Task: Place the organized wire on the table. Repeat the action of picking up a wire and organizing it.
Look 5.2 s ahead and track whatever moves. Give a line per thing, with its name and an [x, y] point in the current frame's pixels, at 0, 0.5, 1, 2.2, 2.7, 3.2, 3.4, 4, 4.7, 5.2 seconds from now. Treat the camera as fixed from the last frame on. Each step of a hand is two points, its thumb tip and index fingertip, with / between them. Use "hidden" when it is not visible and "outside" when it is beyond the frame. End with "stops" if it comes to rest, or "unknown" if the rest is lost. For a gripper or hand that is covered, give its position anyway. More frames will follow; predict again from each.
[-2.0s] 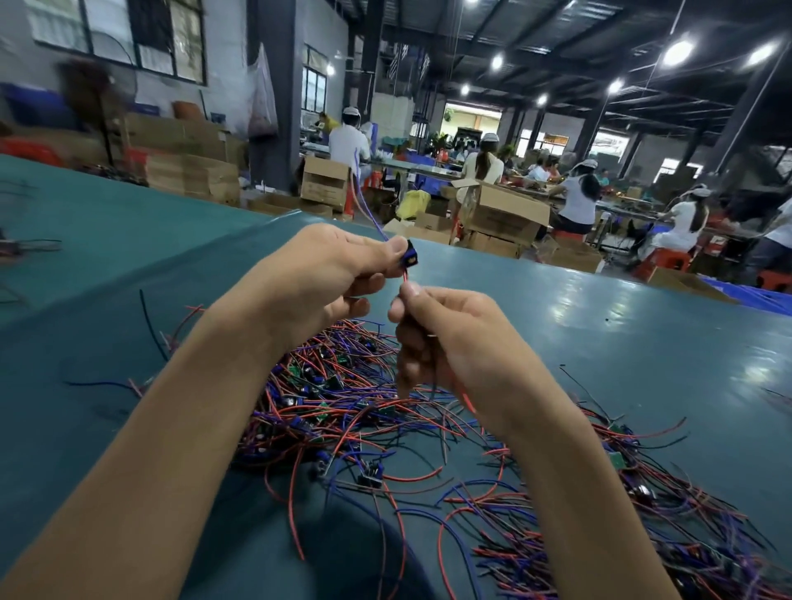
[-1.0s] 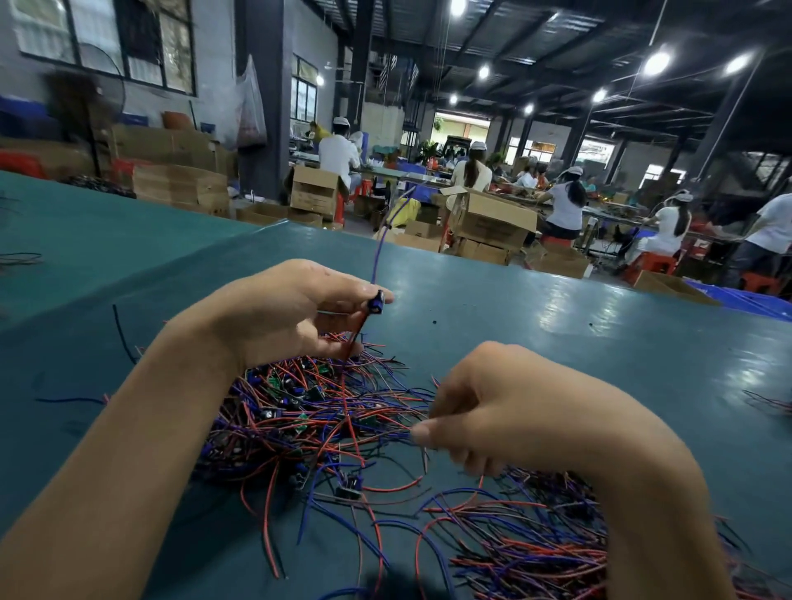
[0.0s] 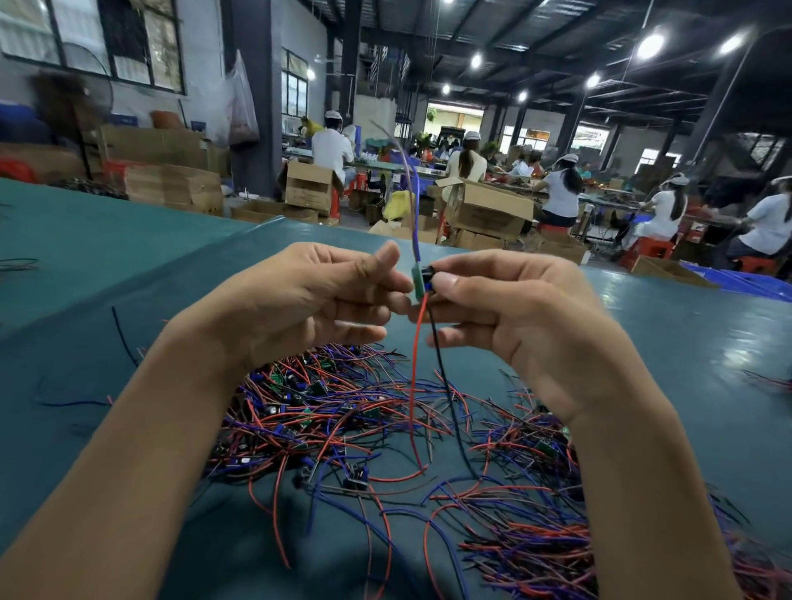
small circuit board with colored wires: [356, 479] [356, 479] [359, 478] [401, 223] [464, 281] hidden hidden hidden hidden hidden
small circuit board with colored wires: hidden hidden hidden hidden hidden hidden hidden [390, 284] [431, 288] [436, 286]
left hand: [393, 260]/[405, 295] [324, 303]/[326, 303] [374, 504]/[350, 465] [418, 232]/[403, 223] [447, 307]/[433, 261] [316, 382]/[319, 377] [331, 391]/[323, 384] [399, 271]/[385, 285] [444, 309]/[432, 277] [443, 304]/[445, 271]

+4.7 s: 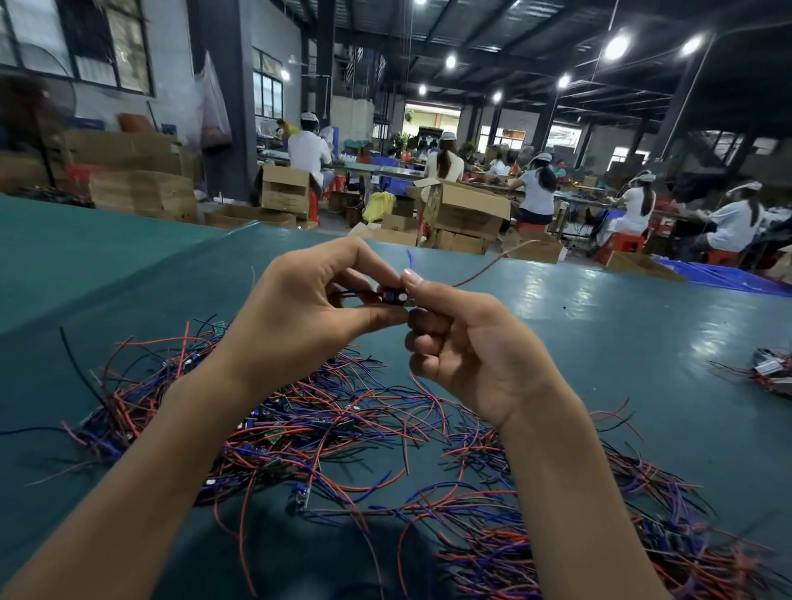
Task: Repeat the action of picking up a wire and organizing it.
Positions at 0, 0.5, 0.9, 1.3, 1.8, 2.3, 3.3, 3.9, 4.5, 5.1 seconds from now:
small circuit board with colored wires: [394, 296] [400, 293] [402, 307] [395, 275] [433, 286] [474, 294] [376, 406] [380, 333] [425, 315] [574, 425]
left hand: [407, 317]/[395, 285] [408, 311]/[408, 278] [411, 325]/[412, 295] [411, 295]/[402, 258] [404, 309]/[407, 312] [345, 357]/[377, 361] [348, 238]/[345, 244] [285, 198]/[282, 221] [294, 216]/[293, 239] [274, 395]/[285, 382]
right hand: [399, 281]/[395, 297] [480, 266]/[476, 274] [530, 264]/[516, 280] [518, 245]/[485, 323] [433, 274]/[417, 294] [469, 286]/[454, 310] [366, 420]/[362, 446] [358, 371]/[358, 377] [437, 322]/[440, 333] [586, 445]/[585, 434]

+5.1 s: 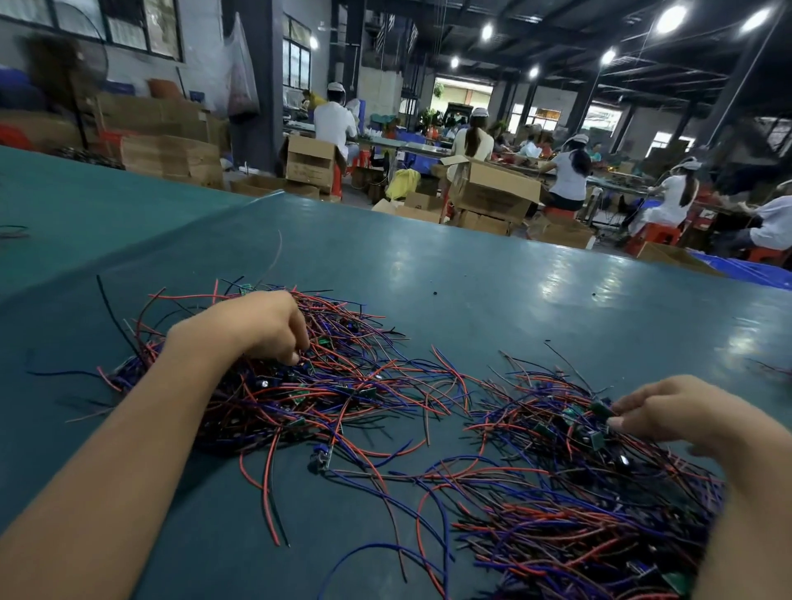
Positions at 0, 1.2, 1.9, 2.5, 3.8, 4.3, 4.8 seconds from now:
small circuit board with colored wires: hidden [373, 378] [401, 245] [423, 256] [461, 364] [431, 262] [347, 248]
left hand: [299, 358]/[310, 347] [357, 401]/[349, 388] [395, 248]/[411, 241] [421, 259]/[436, 265] [478, 345]/[462, 377] [433, 245]/[449, 268] [345, 238]/[356, 249]
right hand: [613, 431]/[613, 420] [471, 343]/[481, 316] [482, 291]/[478, 298] [430, 261]/[431, 270] [509, 264]/[507, 288] [490, 243]/[459, 289] [366, 318]/[368, 352]

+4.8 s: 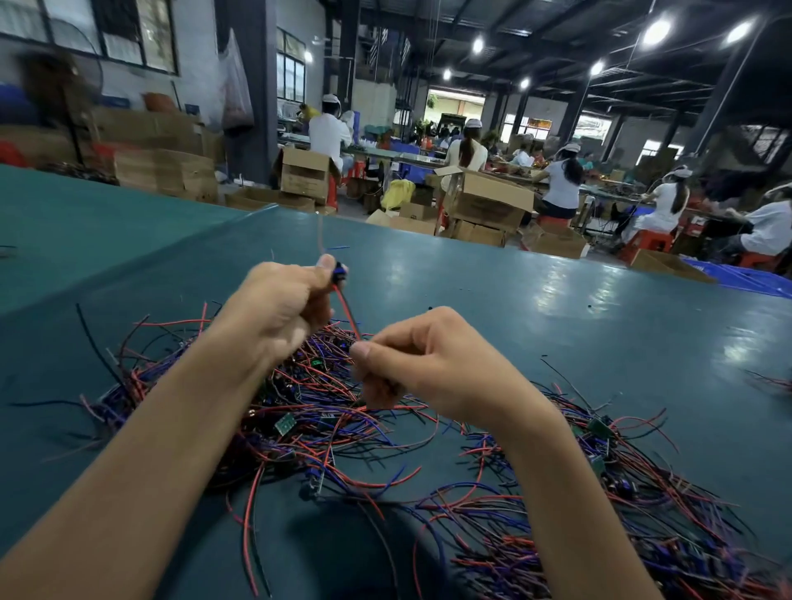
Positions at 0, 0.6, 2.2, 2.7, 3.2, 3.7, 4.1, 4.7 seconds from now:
small circuit board with colored wires: [338, 272] [344, 258] [593, 409] [655, 552] hidden hidden hidden hidden
small circuit board with colored wires: hidden hidden hidden hidden hidden hidden [355, 322] [380, 266]
left hand: [336, 260]/[348, 272] [350, 245]/[382, 264] [492, 415]/[499, 415] [533, 538]/[536, 523] [303, 438]/[283, 415] [328, 410]/[318, 391] [364, 321]/[366, 290] [378, 254]/[391, 267]
right hand: [357, 346]/[359, 381] [430, 370]/[440, 388] [644, 374]/[642, 387] unknown

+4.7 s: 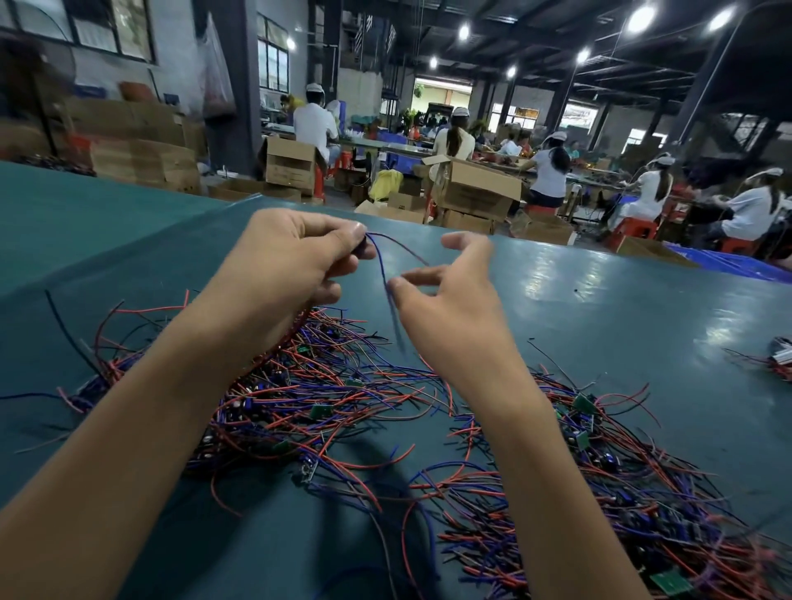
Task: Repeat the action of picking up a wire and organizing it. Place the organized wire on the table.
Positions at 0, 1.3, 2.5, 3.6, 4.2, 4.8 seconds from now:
small circuit board with colored wires: [361, 245] [427, 293] [409, 273] [399, 268] [423, 291] [580, 404]
left hand: [360, 232]/[374, 246] [433, 286]/[447, 299] [411, 269]/[428, 283] [400, 280]/[398, 259] [414, 288]/[425, 309] [462, 416]/[459, 429]
right hand: [393, 277]/[431, 239] [442, 259]/[442, 268] [397, 297]/[389, 330] [414, 281]/[406, 287] [449, 244]/[441, 252] [633, 361]/[620, 371]

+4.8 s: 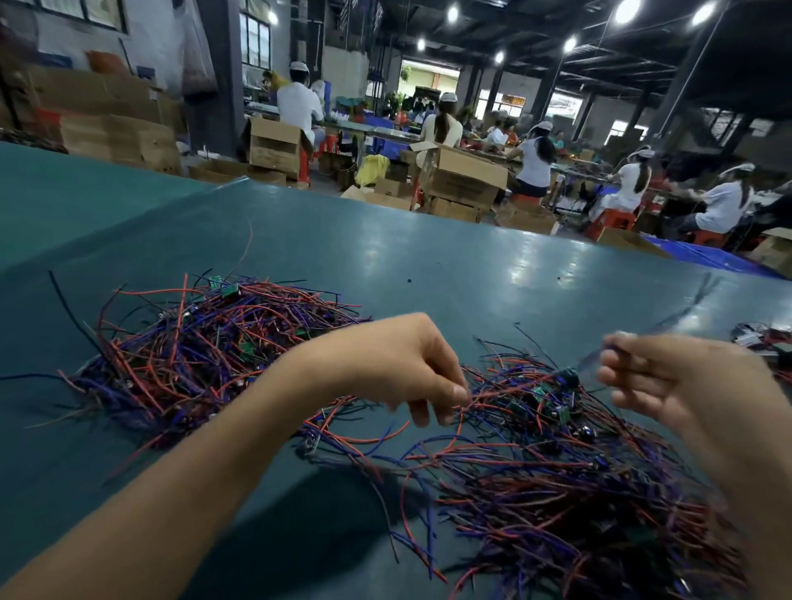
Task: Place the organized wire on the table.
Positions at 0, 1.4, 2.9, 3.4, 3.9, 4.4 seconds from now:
small circuit board with colored wires: hidden [324, 356] [385, 394] [391, 402] [359, 389] [410, 408]
left hand: [458, 392]/[455, 404] [323, 374]/[326, 347] [360, 402]/[368, 392] [382, 400]/[382, 398] [354, 388]/[343, 378] [393, 416]/[399, 386]
right hand: [613, 341]/[602, 350] [461, 485]/[450, 455] [387, 374]/[381, 412] [498, 354]/[485, 391] [485, 382]/[521, 347] [423, 405]/[406, 419]

